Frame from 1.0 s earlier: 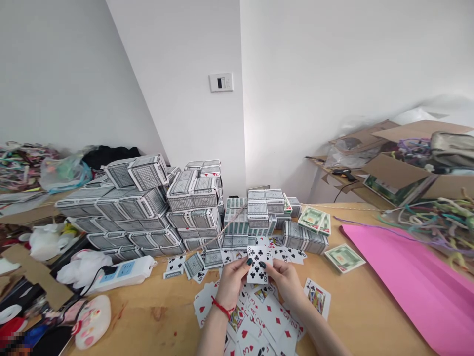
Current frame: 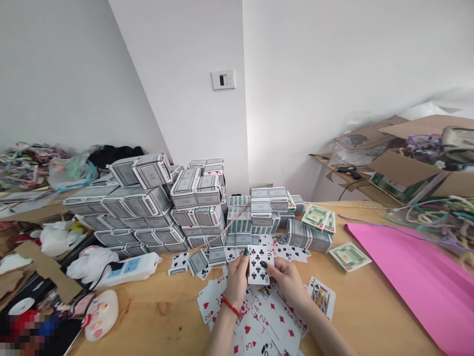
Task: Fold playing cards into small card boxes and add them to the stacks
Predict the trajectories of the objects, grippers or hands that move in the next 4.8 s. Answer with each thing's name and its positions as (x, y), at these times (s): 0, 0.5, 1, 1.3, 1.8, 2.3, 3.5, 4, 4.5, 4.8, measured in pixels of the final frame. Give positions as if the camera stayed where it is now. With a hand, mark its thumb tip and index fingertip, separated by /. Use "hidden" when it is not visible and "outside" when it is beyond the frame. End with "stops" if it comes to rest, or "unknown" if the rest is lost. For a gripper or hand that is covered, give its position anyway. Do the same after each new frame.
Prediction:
eight of clubs playing card: (258, 265) (258, 267) (258, 267) (258, 267) (262, 263) (257, 262) hidden (264, 279) stops
left hand: (248, 254)/(251, 269) (250, 254)/(246, 274) (251, 256)/(249, 272) (250, 259)/(250, 271) (257, 266)/(259, 275) (247, 260)/(247, 271) unknown
right hand: (266, 263)/(275, 278) (265, 266)/(275, 279) (265, 266)/(275, 279) (267, 261)/(275, 275) (269, 261)/(270, 273) (270, 260)/(268, 264) unknown

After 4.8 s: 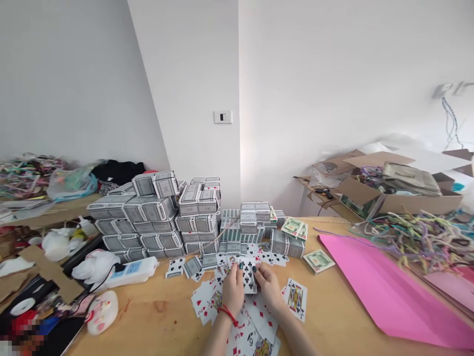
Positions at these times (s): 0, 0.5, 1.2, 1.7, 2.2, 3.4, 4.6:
left hand: (240, 270)/(241, 263) (243, 268)/(247, 269) (242, 269)/(244, 280) (244, 270)/(248, 280) (240, 272)/(240, 265) (243, 273)/(245, 261) (243, 273)/(248, 276)

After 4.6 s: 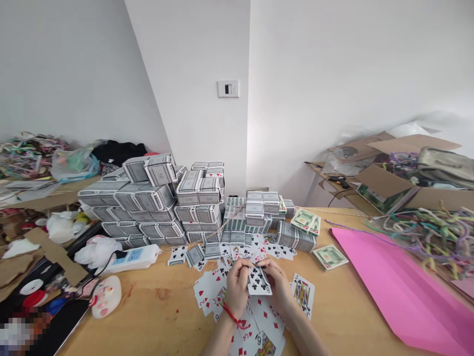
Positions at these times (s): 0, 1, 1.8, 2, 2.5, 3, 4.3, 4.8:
eight of clubs playing card: (258, 279) (256, 280) (251, 263) (255, 267) (254, 278) (257, 268) (254, 277) (253, 272)
left hand: (247, 268)/(252, 271) (254, 265)/(251, 274) (247, 261)/(244, 267) (250, 264)/(245, 273) (248, 265)/(253, 260) (248, 264)/(253, 261) (248, 269)/(254, 268) (252, 263)/(248, 271)

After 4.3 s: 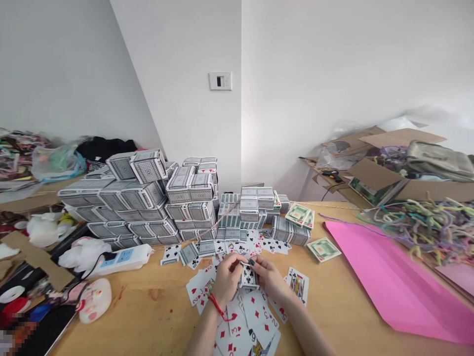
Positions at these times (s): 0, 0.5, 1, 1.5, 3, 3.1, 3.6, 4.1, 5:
eight of clubs playing card: (249, 273) (248, 268) (247, 270) (243, 272) (255, 263) (257, 262) (254, 262) (251, 260) (249, 261)
left hand: (242, 265)/(249, 264) (247, 260)/(243, 267) (243, 263)/(244, 264) (240, 257)/(235, 271) (245, 256)/(246, 255) (239, 253)/(238, 252) (254, 277)/(256, 275) (242, 273)/(250, 247) (243, 272)/(251, 250)
right hand: (252, 263)/(252, 266) (252, 259)/(251, 261) (250, 265)/(252, 268) (247, 266)/(249, 268) (259, 253)/(247, 260) (261, 252)/(250, 259) (259, 254)/(258, 261) (255, 255)/(257, 248) (253, 259)/(254, 248)

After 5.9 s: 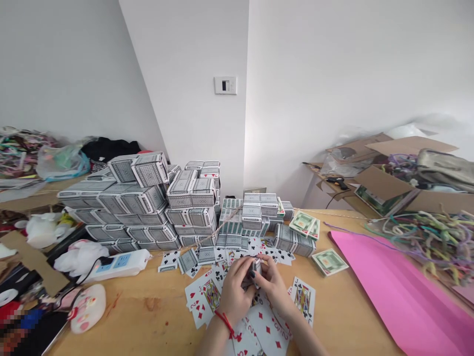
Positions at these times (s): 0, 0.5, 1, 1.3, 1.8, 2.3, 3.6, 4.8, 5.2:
eight of clubs playing card: (255, 270) (257, 270) (257, 271) (257, 272) (258, 274) (258, 275) (261, 278) (258, 274) (260, 271)
left hand: (247, 285)/(254, 259) (251, 284)/(255, 260) (249, 284)/(255, 261) (249, 285)/(255, 261) (249, 290)/(259, 267) (249, 289)/(257, 264) (252, 293)/(260, 268) (257, 290)/(255, 260) (247, 266)/(256, 262)
right hand: (255, 273)/(257, 259) (255, 274)/(249, 264) (253, 276)/(250, 270) (253, 276)/(250, 271) (254, 279)/(253, 269) (254, 272)/(251, 268) (256, 278)/(255, 268) (256, 276)/(252, 268) (254, 277)/(255, 257)

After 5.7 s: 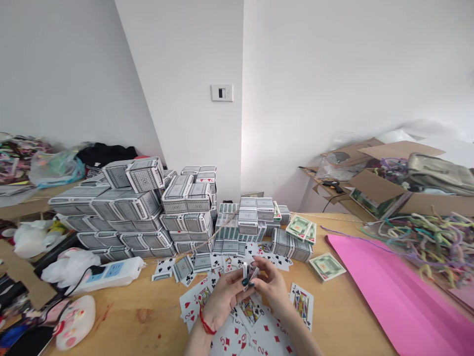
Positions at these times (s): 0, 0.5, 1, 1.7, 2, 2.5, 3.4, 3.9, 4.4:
left hand: (249, 281)/(255, 272) (257, 289)/(252, 262) (256, 292)/(252, 263) (247, 288)/(247, 259) (247, 290)/(249, 261) (245, 285)/(247, 258) (244, 287)/(247, 259) (245, 288)/(251, 261) (243, 272)/(242, 272)
right hand: (250, 281)/(254, 260) (262, 277)/(257, 256) (260, 283)/(255, 259) (257, 270)/(250, 266) (257, 272)/(253, 273) (256, 270)/(248, 269) (252, 276)/(249, 265) (251, 275)/(249, 278) (248, 277)/(248, 283)

